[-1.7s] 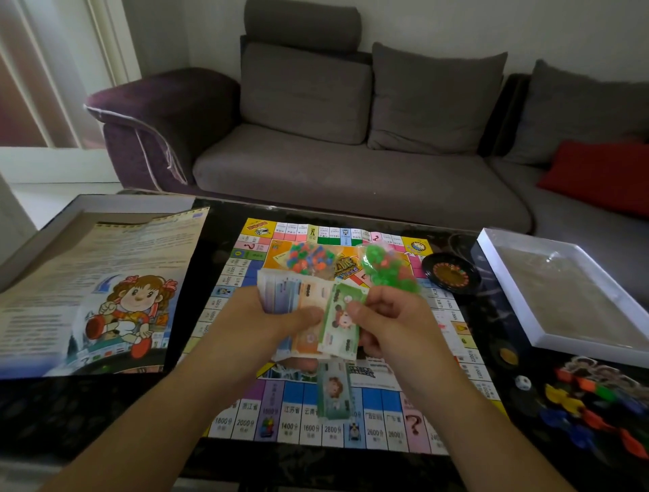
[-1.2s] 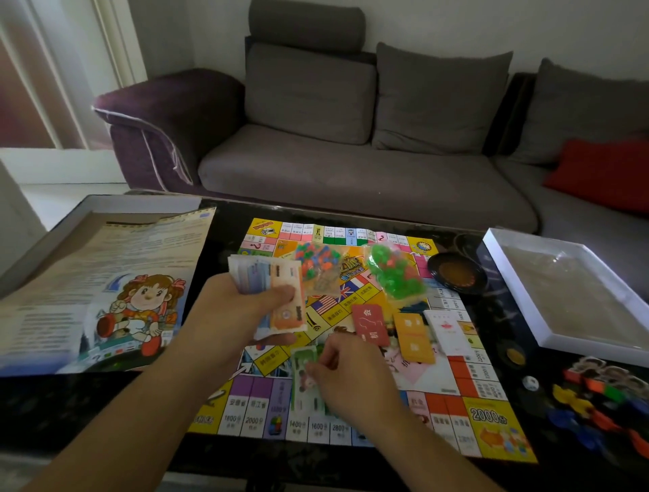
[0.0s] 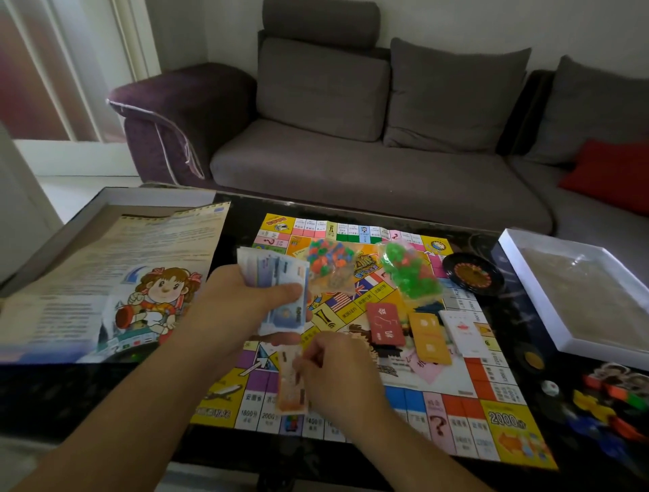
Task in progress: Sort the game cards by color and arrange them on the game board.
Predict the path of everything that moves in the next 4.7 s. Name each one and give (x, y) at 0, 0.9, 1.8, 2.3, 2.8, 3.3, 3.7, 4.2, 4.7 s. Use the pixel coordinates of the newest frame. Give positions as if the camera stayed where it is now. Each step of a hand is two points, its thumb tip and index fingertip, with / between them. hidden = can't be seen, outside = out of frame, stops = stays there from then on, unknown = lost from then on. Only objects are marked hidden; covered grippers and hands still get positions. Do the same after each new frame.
stack of multicolored game banknotes: (276, 290) (312, 310) (314, 311) (317, 309) (318, 310) (305, 303) (308, 308) (255, 279) (247, 267)
bunch of blue game banknotes: hidden (350, 321) (371, 319) (374, 314) (372, 315) (367, 315) (361, 323) (347, 333) (253, 370)
left hand: (299, 289)/(294, 275) (340, 311)/(343, 296) (342, 309)/(340, 292) (346, 303)/(357, 288) (348, 303)/(355, 292) (335, 304)/(332, 289) (341, 306)/(343, 294) (287, 276)/(282, 274) (271, 256)/(267, 253)
right hand: (297, 356)/(301, 365) (360, 301)/(368, 314) (364, 303)/(360, 302) (365, 305)/(352, 299) (365, 308)/(349, 301) (365, 302)/(358, 297) (356, 302)/(351, 303) (344, 314)/(341, 302) (247, 362)/(261, 329)

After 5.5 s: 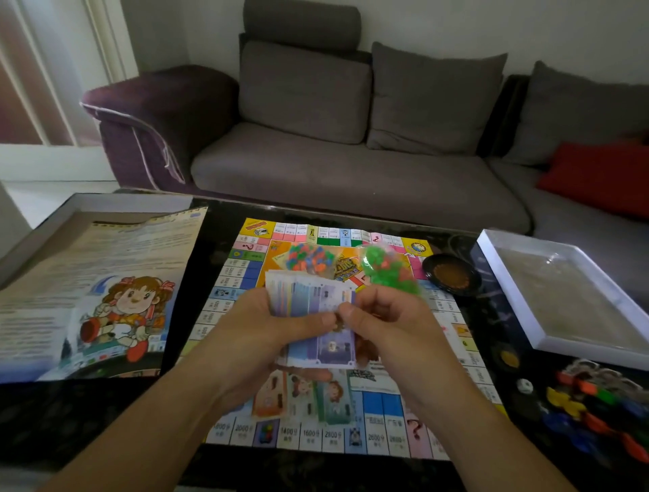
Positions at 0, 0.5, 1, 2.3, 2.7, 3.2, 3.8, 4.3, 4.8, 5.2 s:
purple game banknote: hidden (369, 329) (369, 327) (394, 309) (394, 327) (411, 402) (416, 404) (421, 405) (450, 407) (448, 407)
pink game banknote: hidden hidden hidden (352, 318) (372, 312) (394, 401) (400, 403) (404, 404) (412, 409) (412, 409)
left hand: (332, 319)/(334, 296) (341, 322)/(340, 298) (343, 317)/(340, 294) (335, 309)/(336, 291) (332, 308)/(332, 287) (333, 309)/(333, 284) (337, 313)/(335, 289) (340, 316)/(338, 293) (342, 319)/(343, 300) (345, 324)/(344, 303)
right hand: (342, 306)/(347, 319) (367, 311)/(366, 313) (366, 305)/(365, 312) (392, 293)/(391, 295) (388, 311)/(385, 309) (409, 390)/(415, 396) (415, 392)/(421, 387) (419, 389)/(421, 384) (449, 392)/(457, 398) (446, 388)/(456, 397)

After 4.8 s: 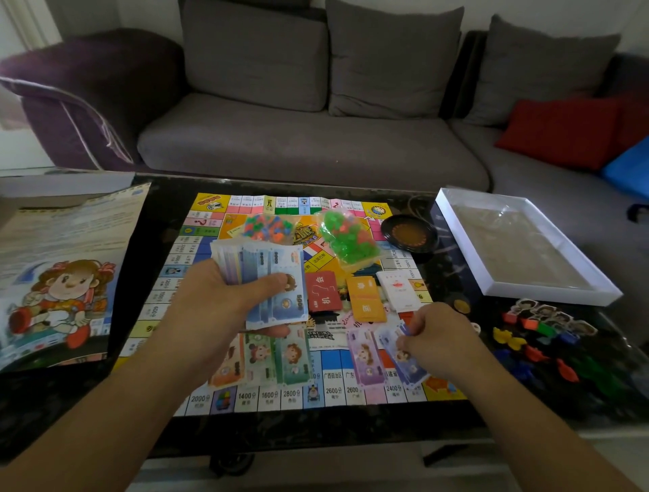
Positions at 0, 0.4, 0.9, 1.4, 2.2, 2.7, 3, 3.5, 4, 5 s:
stack of multicolored game banknotes: (266, 282) (271, 285) (307, 307) (303, 304) (285, 298) (277, 293) (276, 298) (149, 251) (159, 251) (275, 297)
bunch of blue game banknotes: hidden hidden hidden (342, 306) (344, 303) (343, 299) (320, 305) (250, 320) (169, 349) hidden
left hand: (286, 280)/(286, 261) (290, 285)/(289, 265) (324, 307)/(327, 288) (314, 297)/(318, 278) (314, 301)/(317, 277) (309, 296)/(313, 276) (311, 303)/(317, 287) (183, 239)/(182, 240) (183, 240)/(192, 241) (299, 301)/(306, 280)
right hand: (403, 342)/(410, 346) (400, 338)/(410, 345) (334, 290)/(330, 295) (336, 294)/(327, 283) (341, 289)/(329, 281) (344, 289)/(331, 283) (317, 289)/(310, 282) (263, 308)/(277, 322) (186, 384)/(199, 328) (335, 273)/(334, 276)

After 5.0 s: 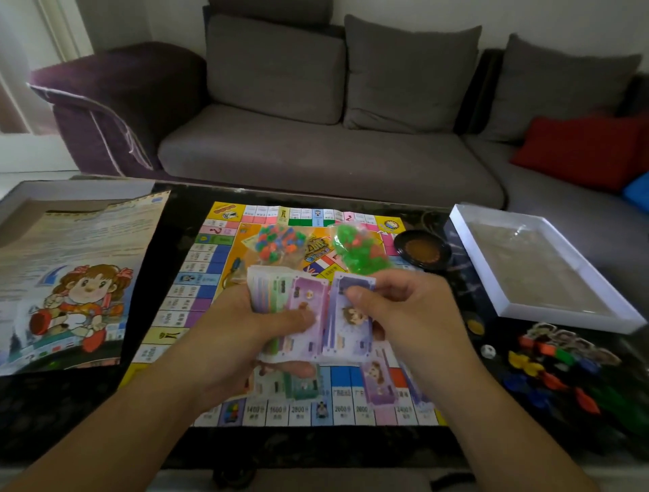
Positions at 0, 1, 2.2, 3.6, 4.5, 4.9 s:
stack of multicolored game banknotes: (289, 312) (316, 321) (327, 319) (322, 329) (329, 332) (312, 327)
bunch of purple game banknotes: (350, 317) (382, 317) (430, 334) (419, 389) stops
pink game banknote: hidden hidden (364, 332) (390, 396) stops
left hand: (314, 318)/(321, 296) (339, 326)/(341, 301) (352, 327)/(354, 306) (350, 335)/(358, 320) (347, 327)/(363, 314) (342, 319)/(351, 312)
right hand: (350, 290)/(350, 294) (387, 290)/(377, 285) (422, 317)/(427, 323) (369, 303)/(364, 324) (352, 316)/(350, 306) (365, 317)/(356, 306)

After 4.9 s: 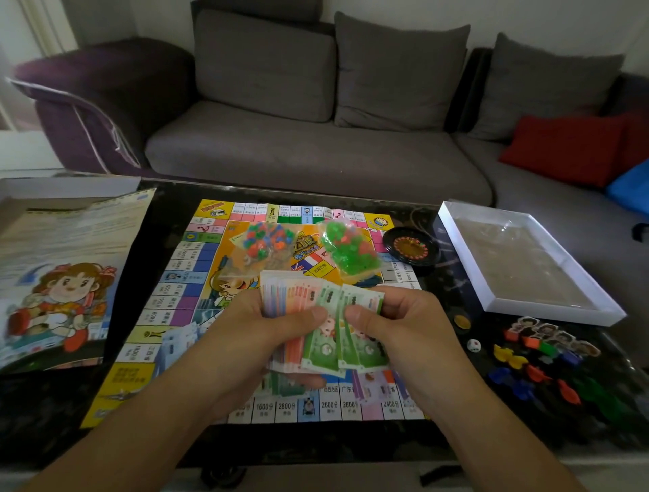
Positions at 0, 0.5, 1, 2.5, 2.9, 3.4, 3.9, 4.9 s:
stack of multicolored game banknotes: (296, 323) (297, 323) (293, 316) (304, 330) (307, 329) (306, 329) (297, 321) (215, 284)
bunch of green game banknotes: (359, 328) (358, 325) (353, 319) (353, 327) (355, 327) (354, 330) (348, 324) (242, 366)
left hand: (326, 314)/(335, 306) (326, 315)/(344, 308) (305, 305)/(316, 293) (336, 324)/(350, 308) (339, 328)/(352, 311) (340, 341)/(349, 318) (326, 326)/(335, 306) (234, 280)/(244, 267)
right hand: (350, 312)/(341, 301) (357, 311)/(343, 299) (362, 301)/(354, 296) (345, 312)/(325, 297) (343, 311)/(322, 299) (344, 315)/(323, 304) (343, 302)/(341, 287) (249, 351)/(264, 322)

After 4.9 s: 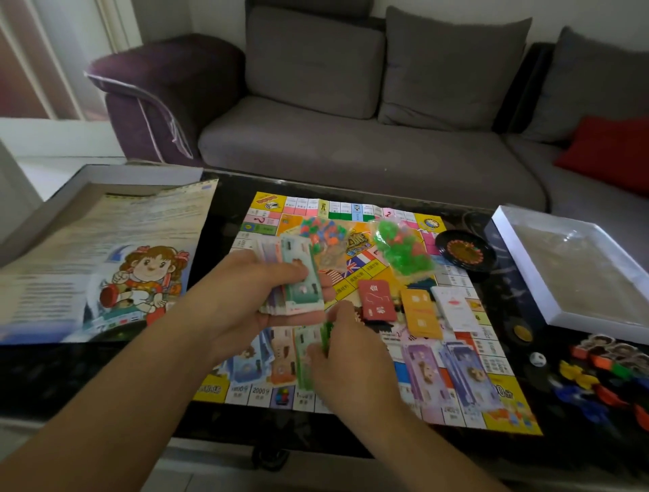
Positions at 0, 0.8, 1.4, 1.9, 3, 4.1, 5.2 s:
stack of multicolored game banknotes: (292, 274) (337, 299) (294, 280) (327, 292) (347, 304) (340, 307) (349, 306)
bunch of green game banknotes: (312, 355) (321, 367) stops
teal game banknotes: hidden (383, 310) (364, 345) (358, 372) stops
bunch of red game banknotes: hidden hidden hidden (345, 295) (406, 312) (404, 368) (404, 368)
left hand: (312, 272)/(318, 260) (374, 306)/(377, 288) (326, 289)/(325, 287) (348, 301)/(352, 282) (374, 303)/(378, 291) (364, 307)/(365, 296) (374, 309)/(383, 296)
right hand: (312, 341)/(327, 315) (389, 297)/(391, 312) (362, 333)/(378, 348) (371, 288)/(368, 310) (393, 300)/(384, 287) (392, 316)/(391, 315) (385, 298)/(378, 289)

